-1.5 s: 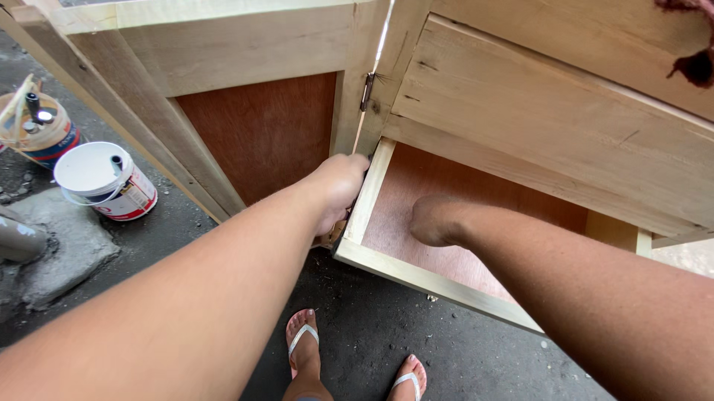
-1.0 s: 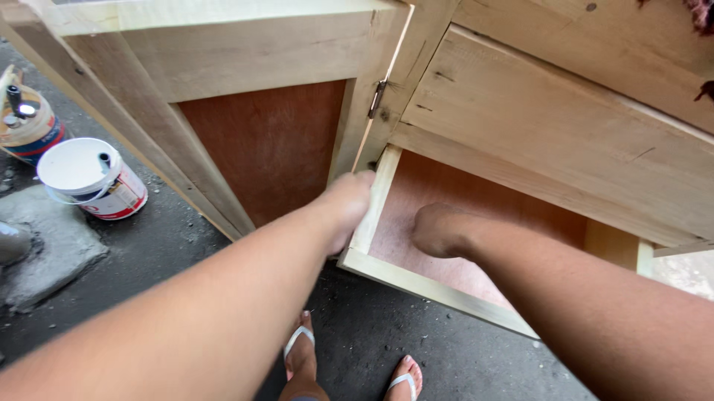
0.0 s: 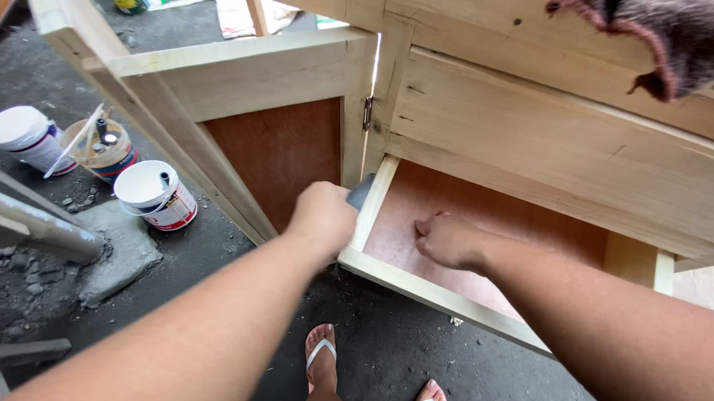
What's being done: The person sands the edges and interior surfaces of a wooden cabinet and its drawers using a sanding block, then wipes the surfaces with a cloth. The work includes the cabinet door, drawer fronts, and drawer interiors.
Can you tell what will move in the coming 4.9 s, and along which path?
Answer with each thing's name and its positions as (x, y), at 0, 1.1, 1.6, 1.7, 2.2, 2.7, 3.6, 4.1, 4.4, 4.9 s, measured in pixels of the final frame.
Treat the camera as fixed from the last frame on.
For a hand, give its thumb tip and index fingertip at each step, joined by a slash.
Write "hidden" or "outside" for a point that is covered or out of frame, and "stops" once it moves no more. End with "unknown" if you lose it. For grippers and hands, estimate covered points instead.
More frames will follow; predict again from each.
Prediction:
gray sandpaper sheet: (359, 194) (302, 248) (365, 248) (318, 171) outside stops
brown cloth: (658, 39) (658, 39) (658, 39) (658, 39) (606, 16) outside outside outside outside outside
plain wooden drawer: (508, 247) (537, 241) outside stops
left hand: (350, 213)/(359, 214) (292, 232)/(296, 235) (383, 202)/(387, 201) (329, 107)/(339, 99) outside outside unknown
right hand: (417, 237)/(415, 235) (509, 242)/(489, 247) (520, 235)/(501, 185) (577, 196)/(552, 148) outside unknown

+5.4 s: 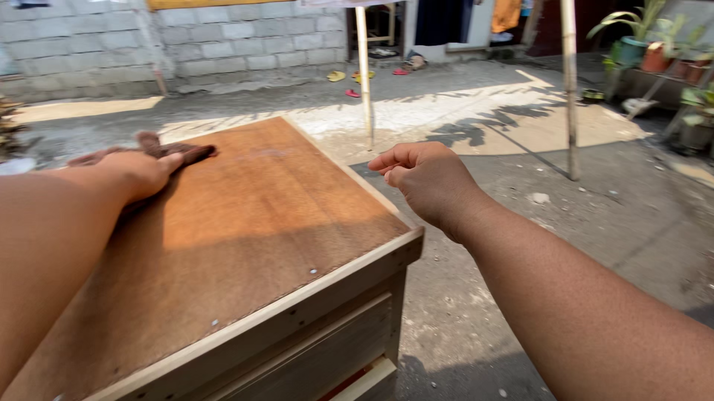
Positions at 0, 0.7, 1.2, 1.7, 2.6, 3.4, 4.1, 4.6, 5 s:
brown cloth: (170, 156) (454, 258) outside (406, 395) outside outside outside outside outside
wooden drawer with sticker: (324, 362) (324, 362) (324, 362) (217, 385) outside outside outside outside outside
left hand: (189, 153)/(168, 144) (469, 304)/(469, 275) outside/(322, 380) outside/(232, 400) outside outside outside outside outside
right hand: (391, 177)/(374, 172) (449, 163)/(429, 157) outside/(345, 382) (413, 369)/(409, 369) outside outside outside outside (473, 388)/(451, 372)

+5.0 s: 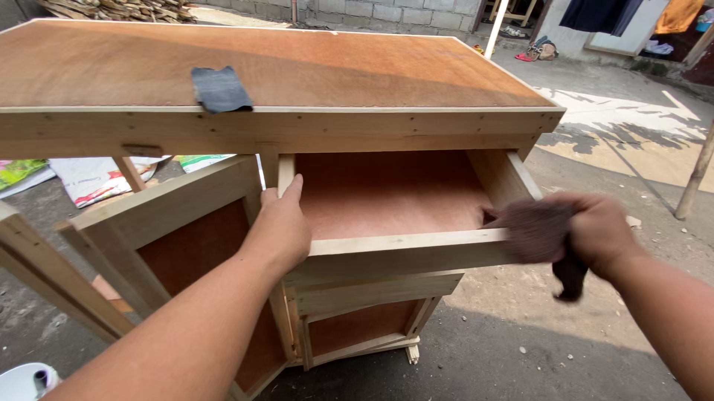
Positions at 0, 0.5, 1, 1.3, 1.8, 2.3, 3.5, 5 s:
brown cloth: (542, 237) (539, 211) (573, 243) (436, 206) (343, 230) (491, 206) (477, 213) (361, 195)
wooden drawer with sticker: (402, 212) (388, 215) (386, 217) (400, 212) (405, 216) (390, 214) (432, 219) (417, 215)
left hand: (293, 228)/(296, 182) (485, 253)/(482, 235) (489, 262)/(480, 245) (361, 203)/(357, 190) (315, 223)/(321, 194) (507, 211)/(495, 213) (457, 219)/(487, 220) (347, 173)/(334, 165)
right hand: (556, 218)/(542, 209) (522, 196)/(537, 211) (539, 216)/(547, 210) (444, 229)/(430, 207) (407, 240)/(356, 267) (524, 196)/(498, 179) (528, 207)/(528, 156) (542, 211)/(539, 157)

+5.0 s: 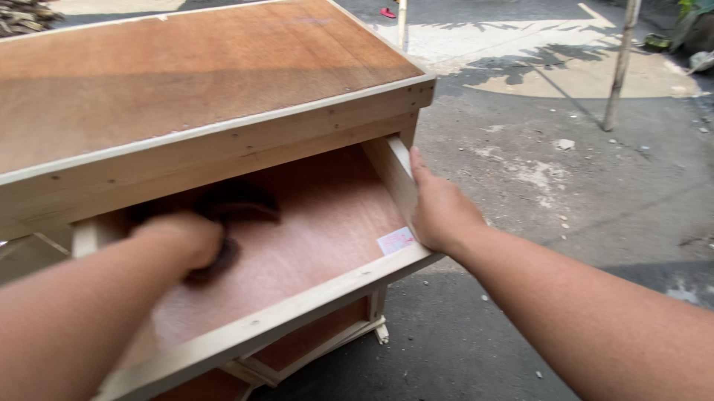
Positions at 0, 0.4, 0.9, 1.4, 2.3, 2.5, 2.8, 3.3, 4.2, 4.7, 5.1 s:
brown cloth: (229, 223) (330, 235) (390, 235) (1, 269) outside (196, 233) (285, 297) (430, 186) (512, 203) (479, 196) (470, 201)
wooden drawer with sticker: (273, 251) (257, 246) (253, 242) (244, 272) (244, 272) (244, 272) (284, 255) (265, 268) (282, 238) (253, 224) (241, 220)
left hand: (196, 204)/(183, 194) (358, 254)/(345, 246) (358, 273)/(374, 263) outside/(15, 235) outside/(6, 240) (61, 179)/(124, 191) (260, 217)/(279, 245) (369, 309)/(364, 281) (381, 262)/(360, 223) (371, 233)/(362, 199) (355, 236)/(338, 221)
right hand: (429, 205)/(416, 139) (430, 212)/(421, 147) (424, 211)/(419, 148) (236, 297)/(215, 281) (137, 255)/(143, 239) (165, 239)/(166, 213) (326, 310)/(280, 310) (418, 158)/(413, 163) (488, 171)/(486, 192) (457, 167)/(456, 177) (442, 175)/(450, 179)

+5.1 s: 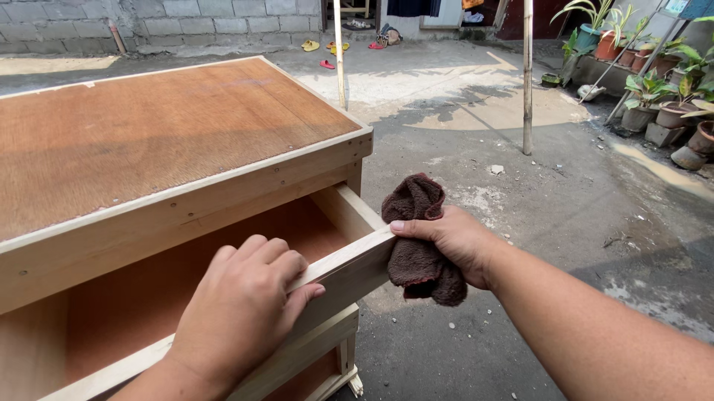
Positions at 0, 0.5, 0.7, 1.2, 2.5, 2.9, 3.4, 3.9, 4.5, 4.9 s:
brown cloth: (422, 241) (404, 233) (408, 252) (384, 276) (375, 285) (256, 351) (311, 315) (305, 312) outside (375, 260)
wooden drawer with sticker: (195, 295) (168, 283) (181, 288) (228, 249) stops
plain wooden drawer: (271, 363) (271, 363) (271, 363) (242, 312) (264, 353) (264, 353) (232, 350) (290, 327) (278, 352) (277, 356)
left hand: (317, 293)/(299, 279) (302, 266)/(303, 259) (274, 263)/(279, 249) (268, 312)/(266, 283) (329, 316)/(326, 320) (267, 322)/(247, 303) (305, 372)/(326, 339) (318, 282)/(316, 286) outside (371, 263)/(388, 245)
right hand: (393, 220)/(402, 222) (381, 200)/(385, 216) (401, 187)/(385, 229) (374, 239)/(370, 247) (377, 285)/(369, 291) (358, 292)/(341, 279) (363, 319)/(351, 292) (382, 311)/(366, 281) (381, 307)/(356, 287) (432, 280)/(414, 268)

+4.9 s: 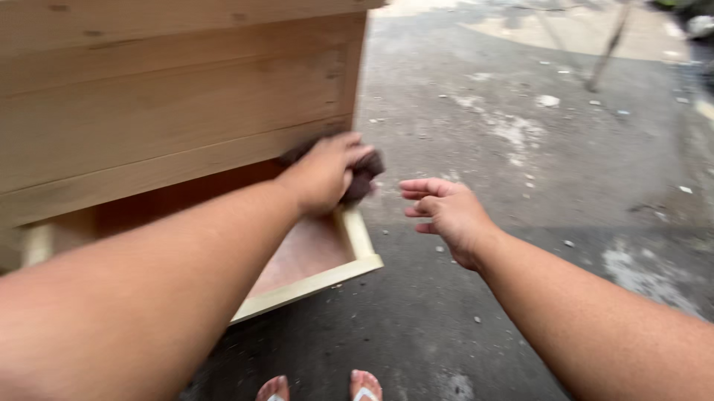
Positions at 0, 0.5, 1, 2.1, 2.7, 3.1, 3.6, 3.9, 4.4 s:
brown cloth: (355, 169) (340, 286) (225, 312) (37, 294) (189, 267) (418, 219) (371, 198) (356, 181) (442, 238)
plain wooden drawer: (234, 245) (234, 245) (236, 246) (210, 245) (193, 260) (225, 243) (239, 244) (236, 252) (248, 239)
left hand: (350, 172)/(374, 155) (373, 294)/(371, 254) (254, 313)/(267, 269) (74, 306)/(68, 309) (183, 280)/(189, 291) (275, 323)/(288, 301) (293, 308)/(336, 275) (285, 311)/(328, 278) (292, 285)/(299, 266)
right hand: (418, 206)/(402, 189) (387, 223)/(364, 202) (363, 246)/(344, 225) (236, 331)/(222, 308) (190, 282)/(155, 249) (430, 209)/(410, 202) (356, 205)/(375, 187) (337, 191)/(350, 180) (436, 214)/(432, 229)

